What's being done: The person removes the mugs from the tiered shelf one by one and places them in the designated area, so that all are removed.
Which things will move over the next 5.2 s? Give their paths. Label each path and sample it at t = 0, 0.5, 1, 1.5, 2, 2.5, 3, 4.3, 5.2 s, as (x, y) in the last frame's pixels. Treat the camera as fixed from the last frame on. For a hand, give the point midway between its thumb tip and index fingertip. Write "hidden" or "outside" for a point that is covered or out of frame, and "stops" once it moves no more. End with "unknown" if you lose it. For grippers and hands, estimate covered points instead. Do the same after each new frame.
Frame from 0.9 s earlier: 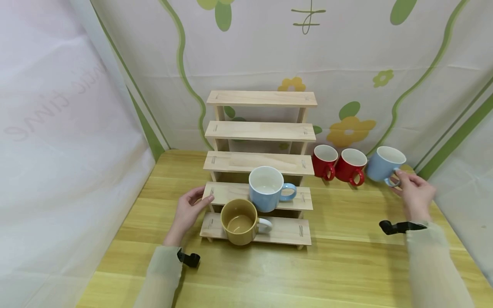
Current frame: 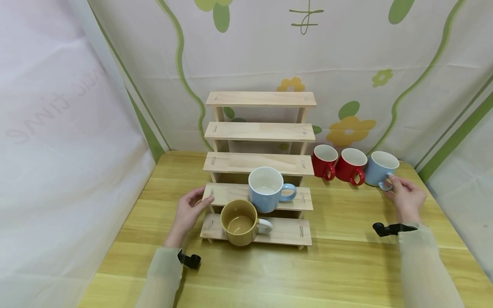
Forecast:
right hand: (394, 177) (395, 180) (397, 175) (404, 158) (377, 152) (353, 155) (324, 168) (292, 195) (287, 190)

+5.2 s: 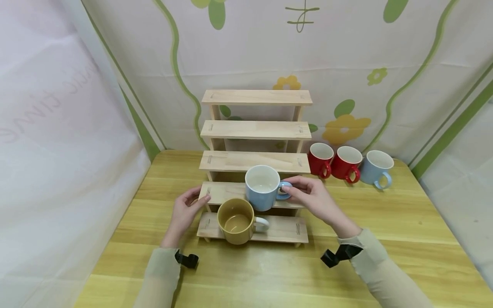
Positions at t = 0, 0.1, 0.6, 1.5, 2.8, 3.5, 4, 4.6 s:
light blue mug: (263, 187) (263, 187) (263, 187) (265, 187) (272, 186) (278, 186) (287, 187) (298, 186)
right hand: (283, 188) (283, 187) (284, 187) (286, 189) (294, 191) (302, 191) (311, 193) (325, 193)

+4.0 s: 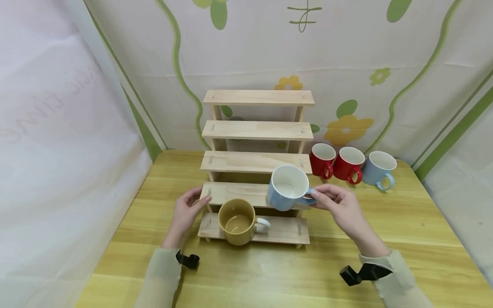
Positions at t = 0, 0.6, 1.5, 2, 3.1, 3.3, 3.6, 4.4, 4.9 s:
light blue mug: (288, 187) (300, 187) (322, 179) (335, 176) (353, 168) (353, 169) (351, 176) (347, 188) (346, 188)
right hand: (313, 194) (326, 194) (350, 189) (364, 187) (380, 180) (379, 182) (375, 188) (366, 198) (365, 197)

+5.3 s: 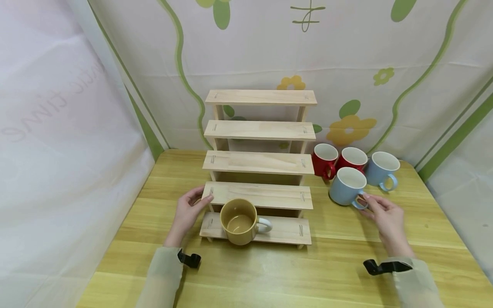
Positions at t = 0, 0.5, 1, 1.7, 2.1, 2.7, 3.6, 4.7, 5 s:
right hand: (366, 196) (364, 197) (362, 199) (374, 191) (379, 180) (356, 176) (307, 196) (283, 214) (277, 217)

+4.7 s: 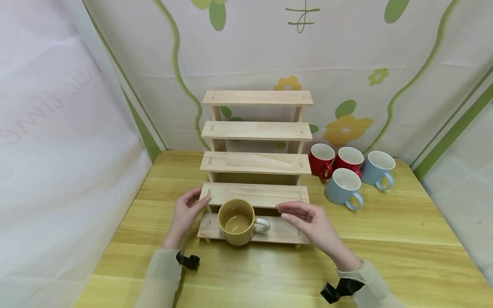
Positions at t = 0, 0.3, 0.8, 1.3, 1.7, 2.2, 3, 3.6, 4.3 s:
right hand: (281, 214) (274, 217) (264, 223) (259, 226) (259, 225) (259, 226) (260, 227) (265, 228) (271, 228)

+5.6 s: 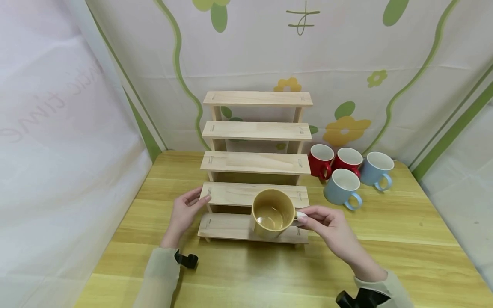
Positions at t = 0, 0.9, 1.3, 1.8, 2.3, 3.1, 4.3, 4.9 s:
mustard yellow mug with white handle: (273, 213) (313, 194) (329, 187) (347, 181) (366, 173) (393, 166) (378, 194) (375, 192)
right hand: (300, 218) (343, 202) (360, 199) (377, 192) (394, 189) (421, 180) (398, 207) (394, 207)

